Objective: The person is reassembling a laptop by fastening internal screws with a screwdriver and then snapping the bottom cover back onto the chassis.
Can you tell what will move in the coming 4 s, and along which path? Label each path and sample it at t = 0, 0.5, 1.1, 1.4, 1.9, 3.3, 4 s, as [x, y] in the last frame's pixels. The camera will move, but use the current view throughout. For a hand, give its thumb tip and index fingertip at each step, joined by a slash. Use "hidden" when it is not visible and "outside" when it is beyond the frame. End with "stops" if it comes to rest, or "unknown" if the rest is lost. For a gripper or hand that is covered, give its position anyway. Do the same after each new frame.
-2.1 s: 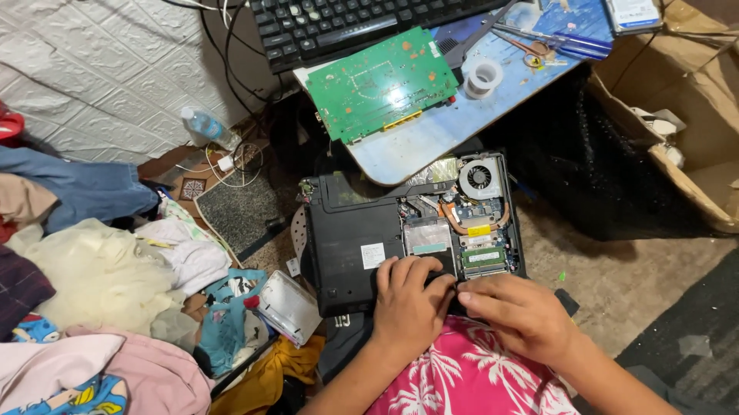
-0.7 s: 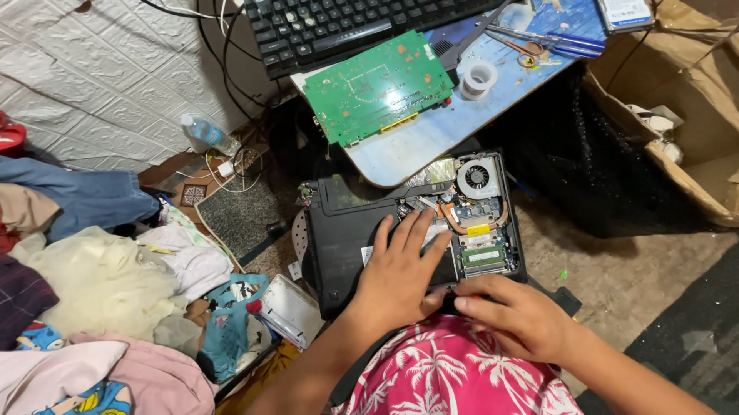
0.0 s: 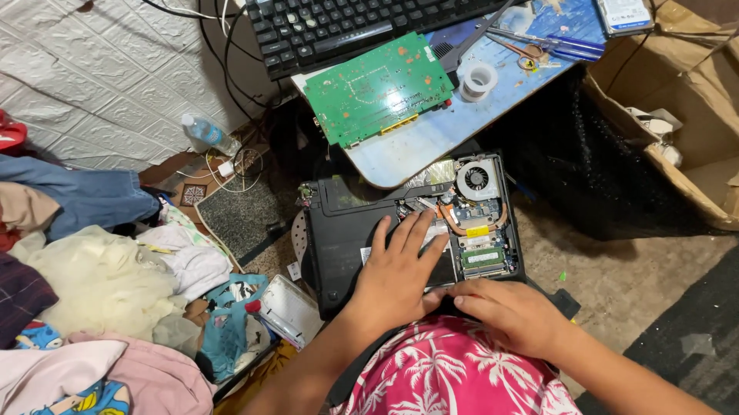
left hand: [442, 292]/[445, 236] [456, 296]/[454, 298] [458, 288]/[456, 297] [457, 288]/[453, 300] [452, 293]/[457, 295] [457, 295]/[456, 300] [460, 297]/[461, 299]
right hand: [470, 321]/[457, 301] [486, 323]/[460, 305] [483, 327]/[462, 311] [483, 320]/[464, 305] [478, 333]/[445, 320] [473, 337]/[460, 308] [481, 337]/[456, 318]

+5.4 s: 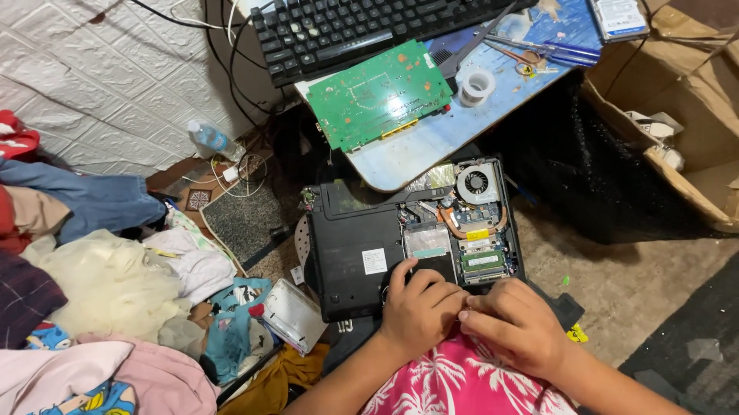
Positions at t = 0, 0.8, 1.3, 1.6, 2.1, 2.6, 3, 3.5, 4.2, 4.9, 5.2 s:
red-handled screwdriver: hidden hidden hidden hidden [563, 241] [557, 179] [551, 120] [547, 21] stops
black laptop bottom cover panel: [563, 310] [563, 310] [563, 310] [563, 310] [563, 310] [563, 310] [563, 310] [563, 310] [563, 310] [544, 317] [539, 326]
left hand: [465, 299]/[463, 300] [456, 294]/[456, 303] [455, 290]/[456, 301] [457, 300]/[460, 300] [443, 295]/[437, 230] [443, 294]/[429, 239] [428, 266]/[424, 242] [393, 227]/[392, 213] [367, 213]/[368, 206] [425, 221]/[431, 212] [422, 223]/[425, 217]
right hand: [473, 327]/[462, 314] [476, 329]/[460, 313] [481, 325]/[465, 312] [487, 347]/[468, 311] [549, 244]/[544, 222] [551, 240]/[548, 214] [564, 136]/[539, 112] [545, 29]/[530, 20] [632, 127]/[626, 121] [515, 333]/[543, 282] [523, 326]/[537, 309]

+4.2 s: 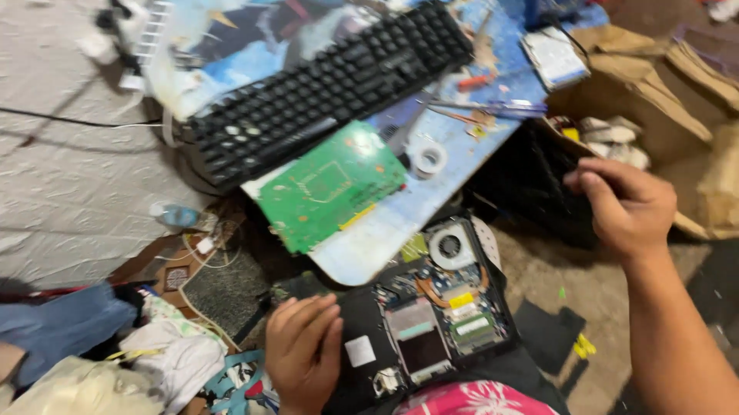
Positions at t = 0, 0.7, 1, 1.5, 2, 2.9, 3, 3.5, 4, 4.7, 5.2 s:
black laptop bottom cover panel: [547, 335] [547, 336] [544, 347] [639, 322] [535, 327] [474, 337] [474, 332] [454, 322] [441, 313] [443, 303] [442, 306]
left hand: [337, 318]/[337, 309] [396, 333]/[401, 321] [393, 336]/[395, 327] [436, 368]/[435, 354] outside/[508, 395] [383, 378]/[397, 362] [385, 376]/[399, 361] [435, 410]/[415, 363] [413, 390]/[414, 367] [402, 382]/[396, 346] [405, 383]/[399, 349]
right hand: [589, 171]/[582, 165] [522, 355]/[540, 298] [528, 349]/[539, 328] [652, 306]/[667, 263] [560, 297]/[573, 247] [535, 265]/[554, 207] [523, 288]/[524, 225] [484, 266]/[490, 231] [469, 268]/[473, 237] [505, 272]/[499, 254] [493, 279]/[490, 247]

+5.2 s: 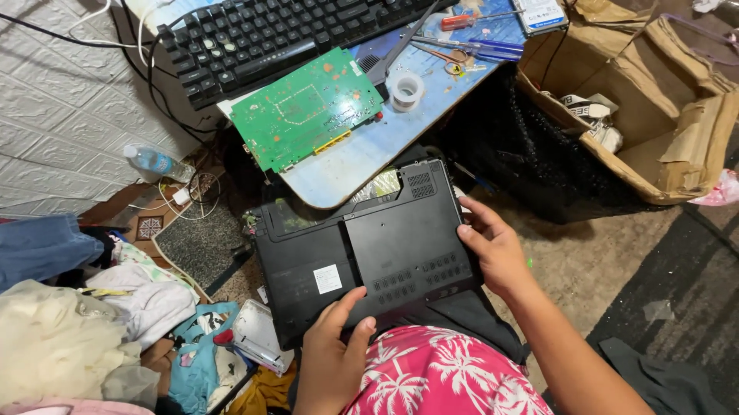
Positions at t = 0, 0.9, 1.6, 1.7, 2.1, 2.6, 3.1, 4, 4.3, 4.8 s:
left hand: [367, 314]/[365, 287] [385, 318]/[366, 291] [384, 325]/[370, 301] [375, 326]/[363, 300] [363, 330]/[348, 301] [371, 308]/[390, 275] [399, 292]/[410, 262] [401, 292]/[412, 262] [401, 291]/[412, 260] [407, 315]/[388, 238]
right hand: [460, 228]/[461, 200] [413, 168]/[425, 141] [417, 168]/[418, 149] [417, 168]/[418, 149] [418, 167]/[419, 148] [416, 167]/[418, 150] [417, 167]/[415, 153] [410, 169]/[416, 160] [398, 183]/[411, 151] [391, 199]/[414, 147]

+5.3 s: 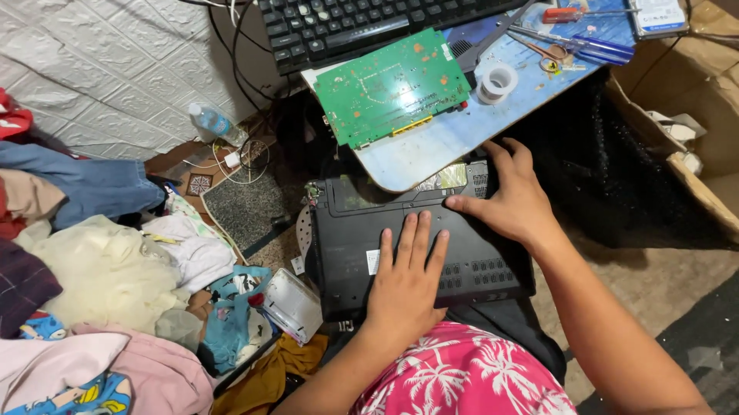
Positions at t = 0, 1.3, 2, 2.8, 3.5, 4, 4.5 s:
left hand: [447, 311]/[448, 231] [405, 308]/[424, 278] [398, 310]/[341, 251] [398, 311]/[344, 250] [435, 318]/[449, 300] [438, 321]/[455, 297] [438, 320]/[454, 295]
right hand: [450, 203]/[482, 142] [457, 217]/[486, 169] [442, 310]/[421, 293] [444, 312]/[421, 293] [467, 304]/[525, 231] [458, 304]/[517, 231] [459, 292]/[515, 230]

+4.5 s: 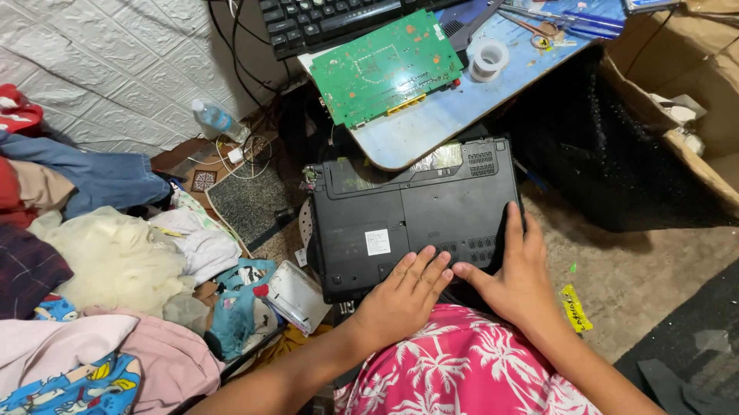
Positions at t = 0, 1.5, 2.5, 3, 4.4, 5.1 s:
black laptop: [418, 219] [427, 229] [422, 222] [433, 220] stops
black laptop bottom cover panel: [457, 218] [476, 224] [469, 214] [481, 210] stops
left hand: [438, 294]/[453, 270] [460, 282]/[466, 259] [454, 271]/[459, 262] [487, 264]/[492, 254] [510, 245]/[522, 231] [490, 256]/[494, 245]
right hand: [458, 267]/[512, 204] [501, 314]/[519, 256] [476, 284]/[487, 251] [524, 269]/[527, 237] [530, 276]/[539, 220] [521, 279]/[573, 225]

